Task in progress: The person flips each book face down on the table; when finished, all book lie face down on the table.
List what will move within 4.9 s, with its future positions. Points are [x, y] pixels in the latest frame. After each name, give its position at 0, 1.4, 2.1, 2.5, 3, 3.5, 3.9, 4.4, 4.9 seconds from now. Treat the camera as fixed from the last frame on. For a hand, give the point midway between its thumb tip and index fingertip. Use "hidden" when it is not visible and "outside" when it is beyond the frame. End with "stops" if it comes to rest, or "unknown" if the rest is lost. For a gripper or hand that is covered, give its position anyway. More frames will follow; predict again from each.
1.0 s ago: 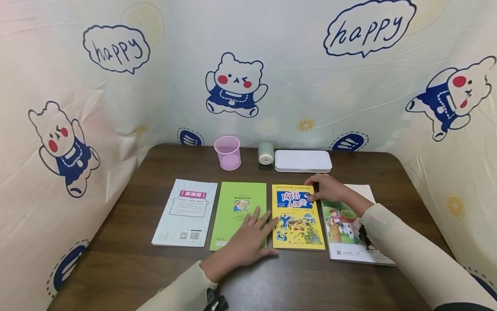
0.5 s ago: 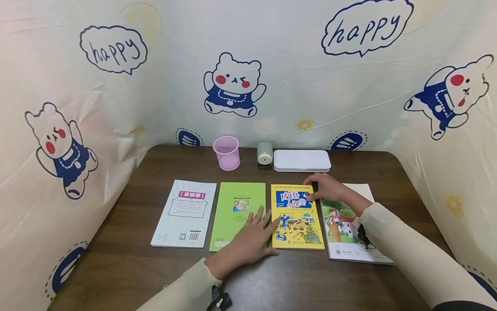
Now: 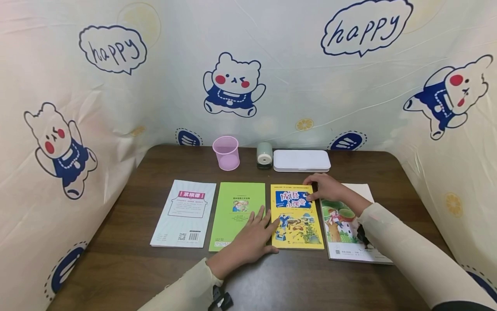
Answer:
yellow book: [296, 215] [297, 213] [296, 210] [295, 209] [294, 208] [292, 207] [289, 207] [283, 206] [278, 202]
right hand: [297, 193] [297, 193] [297, 193] [296, 192] [289, 188] [279, 178] [277, 173] [274, 168] [274, 170]

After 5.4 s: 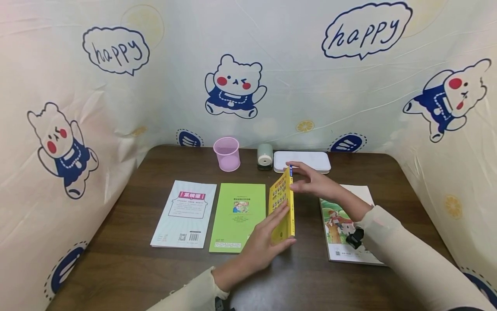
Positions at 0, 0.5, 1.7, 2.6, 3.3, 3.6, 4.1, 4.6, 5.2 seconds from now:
yellow book: [281, 206] [284, 209] [292, 217] stops
left hand: [286, 224] [281, 231] [276, 242] unknown
right hand: [281, 174] [285, 176] [296, 189] [300, 198] [300, 199] [300, 199] [303, 196] [313, 193] [332, 192]

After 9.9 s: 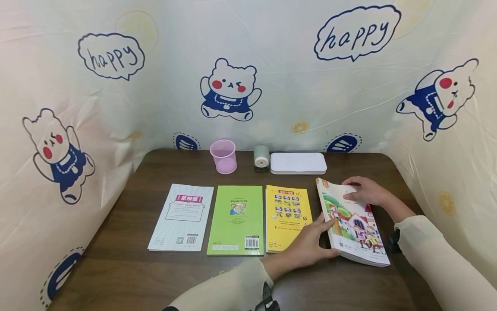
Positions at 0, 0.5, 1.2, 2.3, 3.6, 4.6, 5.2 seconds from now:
white book with illustrated cover: [350, 220] [350, 220] [349, 218] [338, 209] [332, 205] [344, 217] [346, 219]
left hand: [333, 235] [337, 234] [341, 231] [344, 228] [347, 226] [346, 247] [339, 253]
right hand: [335, 191] [330, 189] [319, 176] [317, 163] [324, 162] [332, 176] [338, 177]

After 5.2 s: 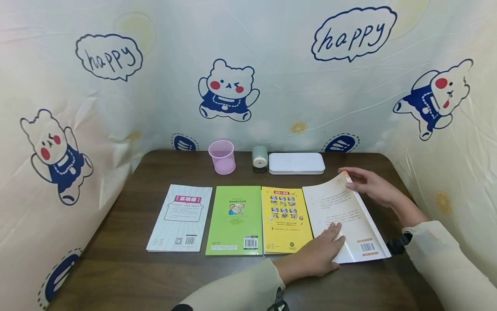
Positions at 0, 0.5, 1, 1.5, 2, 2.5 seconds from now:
right hand: [336, 177] [341, 178] [345, 181] [348, 186] [344, 188] [341, 189]

